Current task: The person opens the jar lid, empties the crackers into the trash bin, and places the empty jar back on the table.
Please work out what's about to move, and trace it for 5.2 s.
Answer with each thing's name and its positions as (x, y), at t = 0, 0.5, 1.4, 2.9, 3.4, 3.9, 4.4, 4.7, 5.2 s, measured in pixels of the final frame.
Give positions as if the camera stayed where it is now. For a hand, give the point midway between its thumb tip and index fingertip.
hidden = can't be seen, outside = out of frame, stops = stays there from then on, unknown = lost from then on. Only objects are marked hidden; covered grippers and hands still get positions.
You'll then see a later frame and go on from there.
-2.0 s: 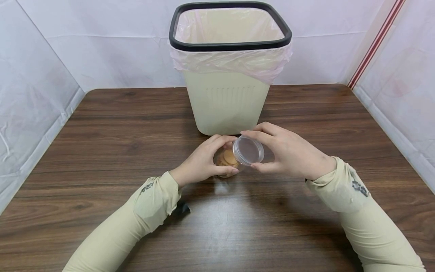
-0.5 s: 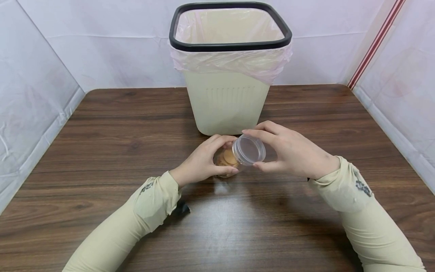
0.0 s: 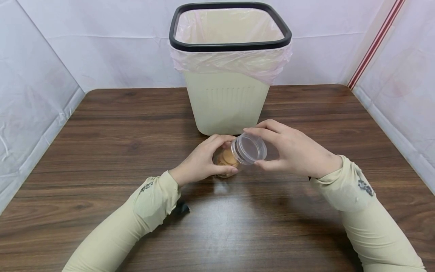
clear round plastic lid: (251, 147) (255, 143) (259, 140) (265, 136) (268, 136) (270, 137) (272, 137) (274, 137) (277, 136)
left hand: (233, 154) (230, 153) (226, 154) (220, 153) stops
right hand: (245, 146) (247, 142) (252, 138) (257, 135) (260, 134) (261, 136) (263, 136) (266, 136) (269, 135)

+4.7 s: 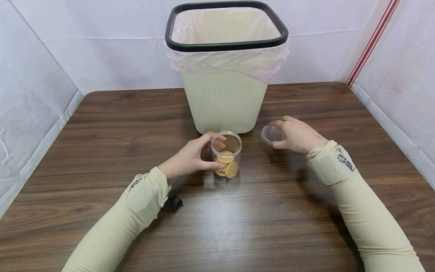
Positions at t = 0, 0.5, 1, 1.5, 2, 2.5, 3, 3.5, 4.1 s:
clear round plastic lid: (273, 135) (276, 135) (278, 134) (282, 135) stops
right hand: (265, 135) (268, 134) (271, 133) (274, 133) (275, 134) (275, 135) (275, 135) (274, 126) (274, 120)

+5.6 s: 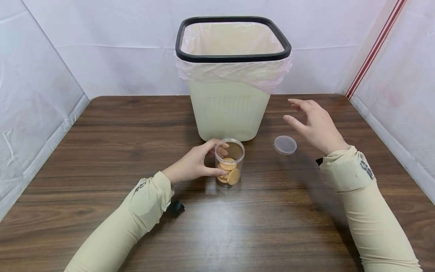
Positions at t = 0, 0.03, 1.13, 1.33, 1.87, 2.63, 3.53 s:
right hand: (279, 109) (279, 109) (280, 106) (281, 106) (281, 103) (282, 95) (282, 77)

